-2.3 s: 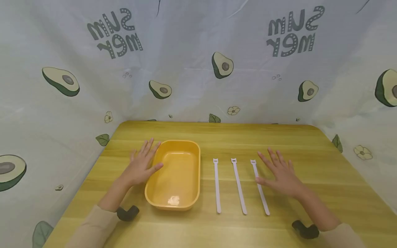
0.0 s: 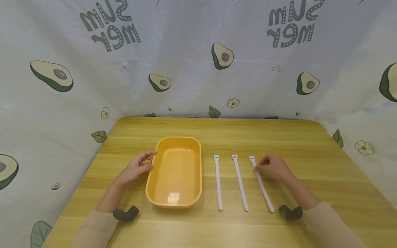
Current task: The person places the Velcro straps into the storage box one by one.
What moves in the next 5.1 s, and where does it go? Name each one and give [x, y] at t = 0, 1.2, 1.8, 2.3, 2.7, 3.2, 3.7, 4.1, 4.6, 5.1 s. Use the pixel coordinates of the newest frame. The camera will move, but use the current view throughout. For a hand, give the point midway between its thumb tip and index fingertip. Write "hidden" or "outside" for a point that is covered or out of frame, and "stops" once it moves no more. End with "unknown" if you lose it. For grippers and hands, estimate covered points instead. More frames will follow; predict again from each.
white Velcro strap: [261, 184] [265, 177] [251, 171] [236, 167] [223, 165] [208, 165] [192, 165] [180, 165] [171, 166] [170, 167]
right hand: [267, 168] [269, 167] [257, 159] [244, 155] [232, 154] [217, 154] [201, 152] [189, 152] [180, 154] [178, 156]

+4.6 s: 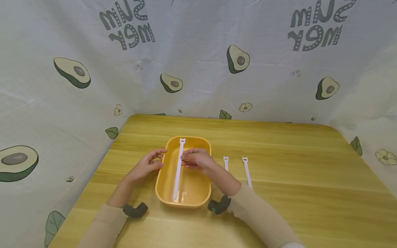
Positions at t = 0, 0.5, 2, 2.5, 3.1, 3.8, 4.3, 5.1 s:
white Velcro strap: [179, 169] [177, 169] [175, 175] stops
white Velcro strap: [249, 183] [249, 183] [249, 183] [249, 183] [249, 183] [249, 183] [249, 183] [256, 188]
right hand: [188, 157] [186, 158] [185, 166] [185, 166] [192, 159] [238, 163] [261, 173] [258, 177]

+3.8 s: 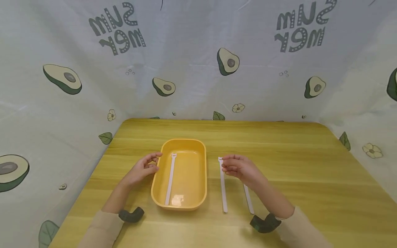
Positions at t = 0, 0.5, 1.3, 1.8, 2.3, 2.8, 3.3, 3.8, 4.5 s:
white Velcro strap: [246, 187] [246, 187] [244, 185] [244, 187] [244, 187] [241, 185] [237, 184] [226, 175] [207, 167]
right hand: [231, 163] [254, 171] [251, 176] [252, 177] [251, 177] [249, 176] [245, 175] [236, 165] [216, 160]

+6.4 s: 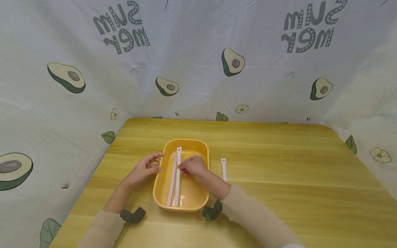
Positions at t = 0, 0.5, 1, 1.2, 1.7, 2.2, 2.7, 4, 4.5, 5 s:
white Velcro strap: [225, 177] [225, 177] [225, 177] [225, 177] [225, 177] [225, 177] [225, 177] [225, 177] [226, 187] [227, 187]
right hand: [185, 167] [187, 171] [188, 173] [188, 174] [188, 174] [184, 166] [202, 161] [237, 175] [233, 180] [233, 180]

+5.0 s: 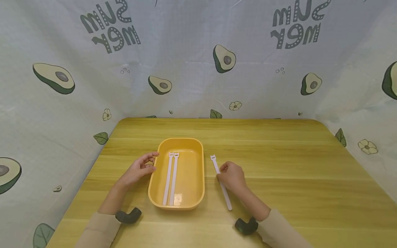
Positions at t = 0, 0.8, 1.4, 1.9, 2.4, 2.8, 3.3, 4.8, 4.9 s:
white Velcro strap: [221, 183] [222, 180] [215, 175] [205, 170] [194, 166] [185, 164] [175, 168] [174, 176] [175, 176]
right hand: [228, 176] [228, 172] [224, 166] [216, 160] [204, 158] [196, 157] [185, 160] [188, 169] [189, 170]

